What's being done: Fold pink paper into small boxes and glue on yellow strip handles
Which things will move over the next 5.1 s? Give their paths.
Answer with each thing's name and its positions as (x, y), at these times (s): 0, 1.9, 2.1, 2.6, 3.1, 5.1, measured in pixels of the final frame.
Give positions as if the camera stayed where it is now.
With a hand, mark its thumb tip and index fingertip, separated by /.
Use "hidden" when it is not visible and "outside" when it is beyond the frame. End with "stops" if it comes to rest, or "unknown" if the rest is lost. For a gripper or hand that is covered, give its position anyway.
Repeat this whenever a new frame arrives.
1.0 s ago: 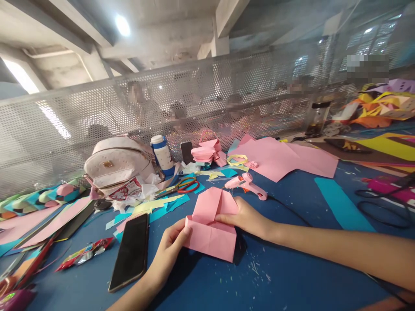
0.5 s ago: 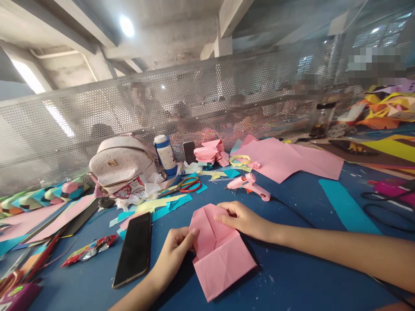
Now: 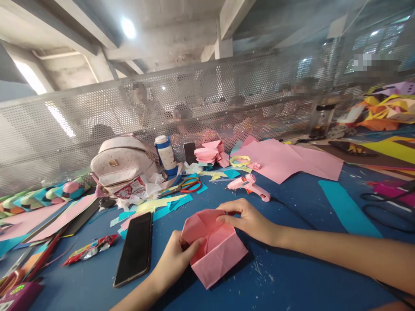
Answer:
pink folded paper box: (213, 247) (218, 260) (220, 270) (217, 270) (215, 270) (204, 215)
left hand: (206, 238)/(194, 254) (201, 244)/(210, 244) (199, 254)/(216, 243) (213, 250)/(220, 240) (206, 250)/(214, 241) (186, 221)/(170, 196)
right hand: (216, 217)/(215, 223) (221, 245)/(210, 236) (227, 266)/(213, 251) (221, 261)/(215, 252) (216, 241)/(215, 250) (206, 215)/(213, 224)

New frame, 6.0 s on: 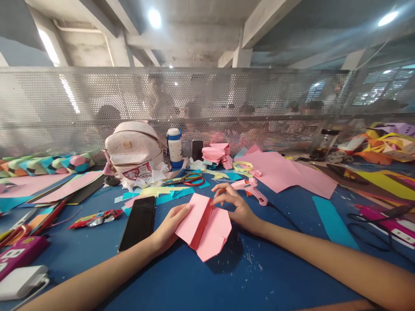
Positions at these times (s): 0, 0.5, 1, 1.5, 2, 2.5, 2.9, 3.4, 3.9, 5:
pink folded paper box: (203, 226) (210, 224) (211, 223) (211, 220) (211, 219) (211, 214) (209, 222) (208, 222) (205, 221) (209, 225)
left hand: (194, 203)/(202, 209) (210, 270)/(210, 236) (201, 226)/(206, 223) (202, 225)/(206, 224) (200, 224)/(207, 221) (201, 229)/(209, 220) (200, 231)/(206, 232) (196, 231)/(203, 232) (197, 226)/(205, 221) (201, 240)/(211, 230)
right hand: (215, 209)/(212, 209) (224, 219)/(223, 225) (224, 220)/(225, 227) (224, 217)/(225, 227) (223, 216)/(223, 225) (233, 250)/(231, 242) (229, 232)/(238, 236) (225, 218)/(222, 217) (221, 219)/(222, 223) (219, 223)/(218, 228)

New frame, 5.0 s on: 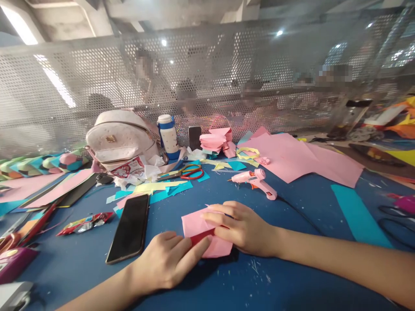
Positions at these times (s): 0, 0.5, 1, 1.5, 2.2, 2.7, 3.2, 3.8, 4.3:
pink folded paper box: (205, 232) (202, 234) (203, 234) (203, 232) (206, 236) (206, 235) (206, 237) (214, 239) (208, 229)
left hand: (193, 253)/(207, 239) (190, 250)/(214, 239) outside/(218, 288) (216, 306)/(213, 261) (215, 310)/(219, 281) outside/(218, 272) (215, 303)/(218, 276) (203, 300)/(203, 292) (203, 285)/(205, 268)
right hand: (218, 228)/(217, 232) (214, 231)/(207, 224) (216, 229)/(214, 230) (215, 232)/(213, 232) (219, 245)/(217, 246) (216, 244)/(212, 241) (216, 243)/(213, 240) (225, 239)/(220, 238) (217, 240)/(218, 239)

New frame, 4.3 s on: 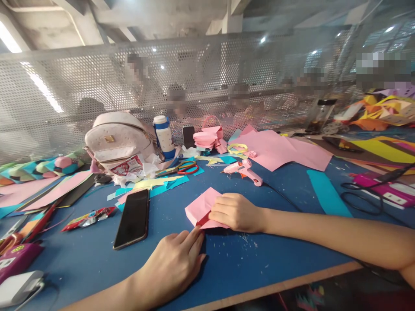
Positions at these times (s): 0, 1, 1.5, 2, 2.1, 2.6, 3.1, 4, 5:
pink folded paper box: (205, 210) (207, 210) (199, 208) (199, 210) (200, 212) (201, 214) (203, 216) (190, 212) (189, 206)
left hand: (202, 253)/(204, 241) (199, 243)/(209, 232) (199, 243)/(206, 234) (197, 238)/(196, 241) (199, 241)/(194, 240) (189, 224)/(189, 231) (199, 234)/(196, 207) (186, 218)/(186, 188) (198, 244)/(165, 184)
right hand: (213, 216)/(214, 218) (224, 242)/(218, 232) (218, 224)/(214, 220) (216, 209)/(215, 212) (218, 212)/(215, 215) (214, 201)/(214, 205) (211, 199)/(212, 202) (198, 188)/(198, 197) (200, 191)/(196, 193)

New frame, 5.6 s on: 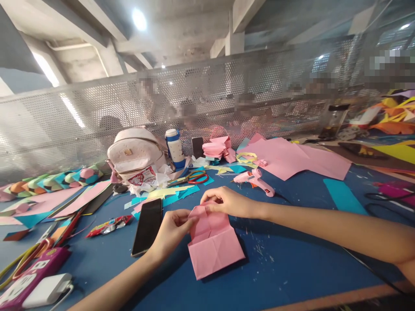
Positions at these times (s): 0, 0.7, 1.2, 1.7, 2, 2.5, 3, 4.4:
pink folded paper box: (213, 242) (214, 242) (214, 251) (216, 251) (215, 250) (215, 249) (207, 210) (212, 217)
left hand: (202, 215)/(203, 223) (198, 224)/(197, 232) (198, 233)/(209, 231) (179, 242)/(197, 240) (179, 241)/(197, 240) (195, 237)/(195, 232) (204, 231)/(201, 190) (224, 245)/(197, 186)
right hand: (205, 208)/(205, 209) (217, 217)/(218, 223) (225, 222)/(220, 230) (236, 218)/(225, 229) (236, 218)/(225, 228) (222, 226)/(215, 221) (218, 187)/(212, 190) (219, 206)/(224, 211)

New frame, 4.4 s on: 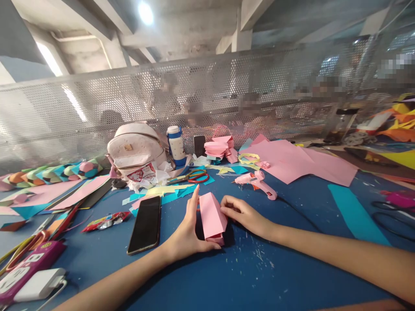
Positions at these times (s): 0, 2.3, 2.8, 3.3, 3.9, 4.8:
pink folded paper box: (212, 219) (210, 228) (211, 228) (212, 224) (215, 220) (215, 220)
right hand: (220, 208)/(224, 213) (224, 223)/(212, 220) (224, 223)/(212, 219) (223, 223)/(212, 220) (222, 226)/(207, 208) (225, 209)/(216, 198)

